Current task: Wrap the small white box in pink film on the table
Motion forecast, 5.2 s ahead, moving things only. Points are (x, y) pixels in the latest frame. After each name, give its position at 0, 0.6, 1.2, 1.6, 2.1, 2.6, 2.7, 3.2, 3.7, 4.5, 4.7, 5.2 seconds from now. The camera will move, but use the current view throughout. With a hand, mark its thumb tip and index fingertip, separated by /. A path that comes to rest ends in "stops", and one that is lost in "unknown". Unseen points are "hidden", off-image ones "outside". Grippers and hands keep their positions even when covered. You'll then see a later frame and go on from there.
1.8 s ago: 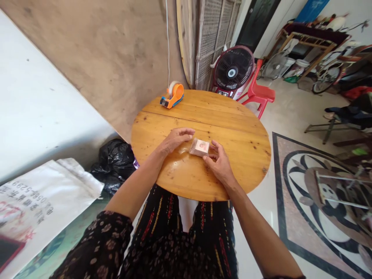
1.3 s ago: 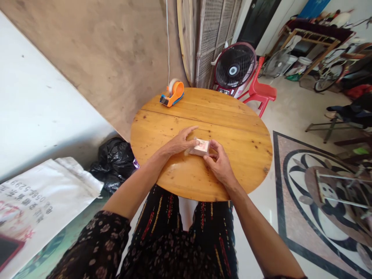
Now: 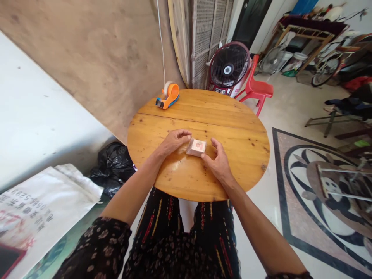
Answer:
small white box with red logo: (198, 147) (200, 148) (199, 147) (200, 147) (199, 148) (200, 146) (200, 147) (201, 140) (200, 149) (200, 151) (199, 150) (197, 150)
pink bubble wrap sheet: (196, 148) (197, 149) (197, 149) (198, 149) (198, 150) (199, 147) (199, 148) (200, 141) (198, 151) stops
left hand: (192, 138)/(192, 136) (196, 143)/(199, 136) (195, 143)/(201, 143) (194, 145)/(201, 138) (196, 145)/(196, 135) (196, 147)/(197, 132) (196, 147)/(197, 132) (195, 142)/(197, 128) (197, 146)/(200, 137) (198, 149)/(201, 139) (199, 149)/(201, 139) (199, 149)/(204, 140)
right hand: (203, 154)/(211, 139) (200, 154)/(206, 138) (201, 154)/(206, 139) (202, 154)/(209, 139) (209, 151)/(210, 143) (198, 154)/(204, 137) (198, 154)/(204, 138) (201, 148)/(208, 132) (199, 156)/(206, 137) (210, 149)/(207, 146) (207, 149)/(203, 147) (203, 148)/(200, 150)

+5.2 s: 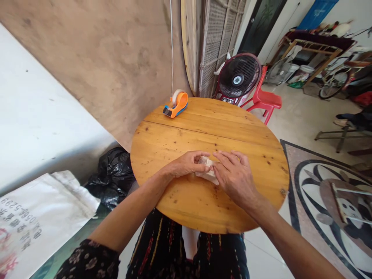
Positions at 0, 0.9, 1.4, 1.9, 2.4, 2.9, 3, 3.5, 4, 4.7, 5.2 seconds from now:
small white box with red logo: (208, 168) (216, 172) (217, 170) (216, 175) (215, 178) (214, 173) stops
pink bubble wrap sheet: (207, 170) (218, 169) (218, 166) (219, 165) (219, 164) (217, 159) (218, 159) (216, 158) (214, 160) (217, 159) (220, 159)
left hand: (212, 170)/(215, 157) (214, 180)/(218, 148) (211, 180)/(215, 145) (217, 191)/(221, 147) (215, 163)/(218, 146) (210, 162)/(214, 146) (209, 161)/(212, 144) (208, 157)/(212, 148) (208, 155)/(210, 146) (205, 155)/(208, 140) (203, 153)/(203, 144)
right hand: (216, 167)/(212, 170) (229, 151)/(229, 156) (232, 144)/(232, 150) (234, 135)/(233, 141) (231, 129)/(230, 134) (229, 126)/(229, 131) (231, 126)/(230, 130) (236, 156)/(231, 151) (219, 154)/(210, 141) (229, 154)/(224, 152) (232, 159)/(235, 159)

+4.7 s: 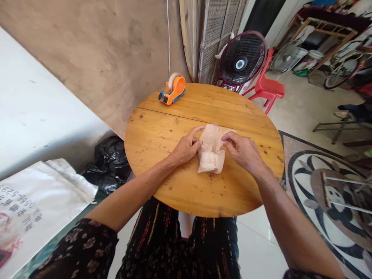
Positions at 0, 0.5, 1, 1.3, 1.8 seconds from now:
pink bubble wrap sheet: (213, 148) (217, 148) (218, 155) stops
left hand: (201, 143)/(205, 128) (199, 142)/(200, 132) (210, 154)/(208, 150) (210, 165)/(212, 147) (199, 156)/(209, 145)
right hand: (226, 143)/(221, 141) (229, 148)/(232, 148) (233, 148)/(230, 157) (226, 156)/(225, 154) (228, 157)/(223, 156)

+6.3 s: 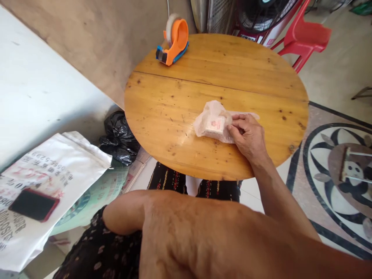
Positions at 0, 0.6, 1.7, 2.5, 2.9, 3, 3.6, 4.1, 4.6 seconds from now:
pink bubble wrap sheet: (220, 124) (218, 120) (224, 124) (220, 133) (218, 130) (216, 131) (215, 132) (213, 132) (214, 129)
right hand: (231, 127)/(227, 129) (230, 127)/(226, 128) (238, 136)/(238, 143) (230, 129)/(234, 103) (227, 128)/(227, 100) (228, 127)/(229, 100) (230, 115)/(232, 102) stops

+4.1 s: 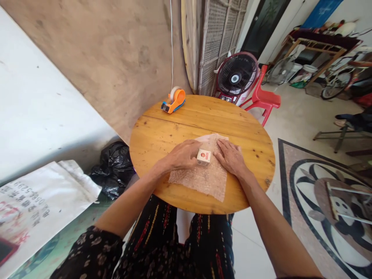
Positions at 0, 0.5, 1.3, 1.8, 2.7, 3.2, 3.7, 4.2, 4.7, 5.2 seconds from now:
small white box with red logo: (203, 157) (203, 157) (235, 154) (247, 159) stops
left hand: (195, 160)/(206, 149) (202, 176)/(206, 142) (200, 176)/(204, 145) (199, 174)/(202, 147) (195, 154)/(195, 144) (200, 158)/(205, 156) (203, 170)/(201, 147) (202, 169)/(200, 145) (199, 174)/(200, 146) (198, 166)/(199, 146)
right hand: (215, 152)/(217, 142) (216, 153)/(217, 142) (237, 159)/(239, 150) (220, 170)/(214, 165) (206, 149)/(208, 139) (206, 148)/(208, 139) (214, 146)/(214, 139) (202, 158)/(201, 147) (213, 160)/(206, 146) (211, 153)/(207, 145)

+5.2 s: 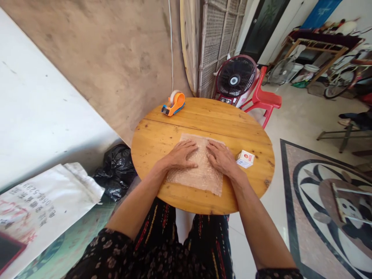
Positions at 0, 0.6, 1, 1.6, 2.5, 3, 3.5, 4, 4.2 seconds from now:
small white box with red logo: (245, 160) (245, 160) (245, 160) (245, 160) (248, 148) (199, 154) stops
right hand: (210, 154)/(206, 146) (215, 152)/(209, 145) (215, 151)/(210, 147) (212, 159)/(209, 146) (242, 155)/(250, 141) (200, 159)/(196, 147) (201, 161)/(198, 144) stops

